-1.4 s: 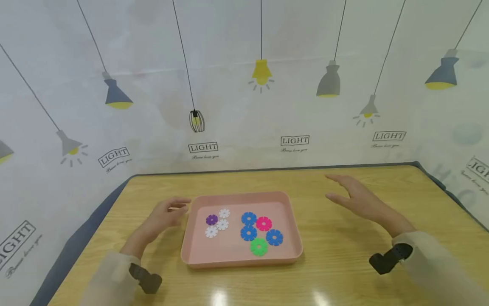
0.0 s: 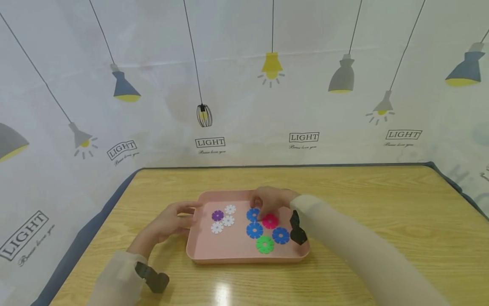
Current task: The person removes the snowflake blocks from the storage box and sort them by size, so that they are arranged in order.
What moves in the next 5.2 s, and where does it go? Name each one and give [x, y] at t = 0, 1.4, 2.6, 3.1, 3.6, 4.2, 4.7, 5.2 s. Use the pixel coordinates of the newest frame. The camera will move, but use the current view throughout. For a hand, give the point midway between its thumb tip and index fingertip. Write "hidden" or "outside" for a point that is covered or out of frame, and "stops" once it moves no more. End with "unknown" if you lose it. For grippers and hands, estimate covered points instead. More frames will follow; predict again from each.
large blue snowflake block: [254, 215] [268, 206] [315, 217] stops
right hand: [254, 212] [269, 201] [313, 211] [311, 206] [280, 200] [254, 217] [252, 224] [253, 225]

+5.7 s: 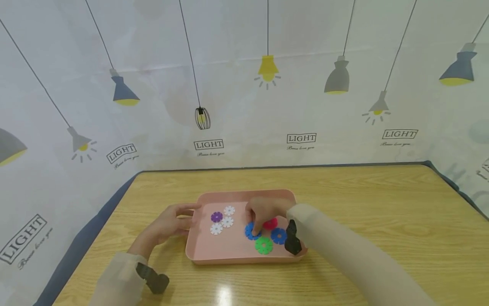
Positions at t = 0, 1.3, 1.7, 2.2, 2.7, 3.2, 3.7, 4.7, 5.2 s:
large blue snowflake block: [253, 231] [327, 213] [332, 215] stops
right hand: [253, 225] [322, 207] [328, 208] [326, 212] [326, 209] [305, 204] [272, 220] [262, 239] [262, 239]

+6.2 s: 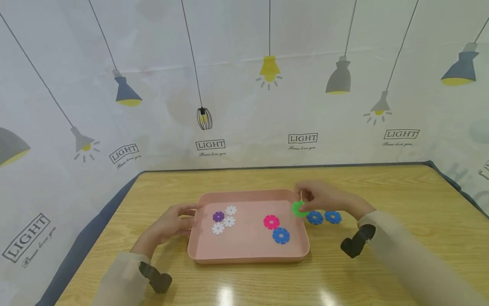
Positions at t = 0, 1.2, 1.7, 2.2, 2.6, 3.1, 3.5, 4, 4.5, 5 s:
large green snowflake block: [300, 209] [352, 216] stops
large pink snowflake block: [271, 222] [271, 222] [271, 222] [271, 222] [271, 222] [271, 222] [271, 221] [272, 222] [273, 216] [295, 205]
right hand: [297, 204] [346, 211] [345, 208] [315, 205] [282, 208] [267, 213] [267, 215] [268, 217] [270, 210] [292, 199]

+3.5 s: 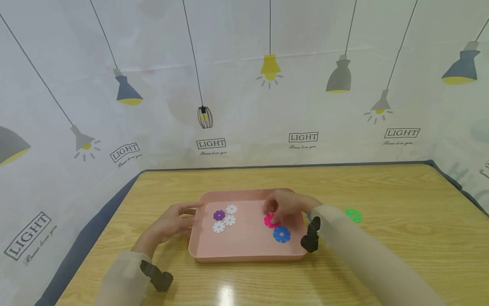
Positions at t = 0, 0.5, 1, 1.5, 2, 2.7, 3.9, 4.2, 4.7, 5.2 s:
large pink snowflake block: [272, 220] [272, 221] [273, 215] [295, 203] [344, 204] [376, 218] stops
right hand: [267, 214] [268, 216] [270, 208] [293, 198] [338, 199] [368, 210] [354, 205] [326, 205] [285, 216] [277, 226]

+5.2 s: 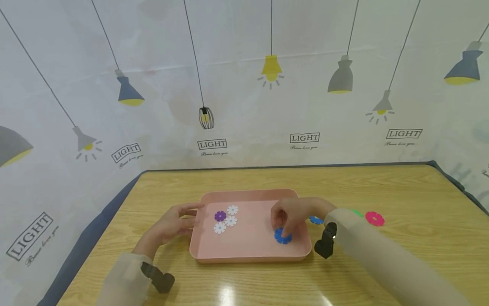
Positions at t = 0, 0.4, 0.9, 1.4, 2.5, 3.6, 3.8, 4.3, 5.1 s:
large blue snowflake block: [283, 235] [283, 235] [283, 235] [284, 221] [396, 219] stops
right hand: [278, 227] [280, 229] [281, 229] [282, 215] [388, 212] [354, 194] [328, 191] [267, 198] [235, 205]

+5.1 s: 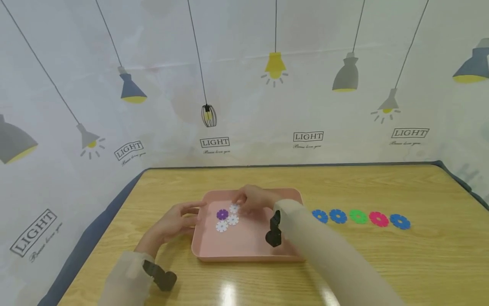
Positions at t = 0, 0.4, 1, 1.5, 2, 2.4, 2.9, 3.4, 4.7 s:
small white snowflake block: [234, 208] [234, 208] [235, 208] [238, 209] [240, 212] [247, 211] [286, 202] [354, 198] [419, 222]
right hand: [237, 204] [235, 205] [236, 206] [239, 207] [243, 208] [247, 206] [284, 198] [350, 194] [410, 213]

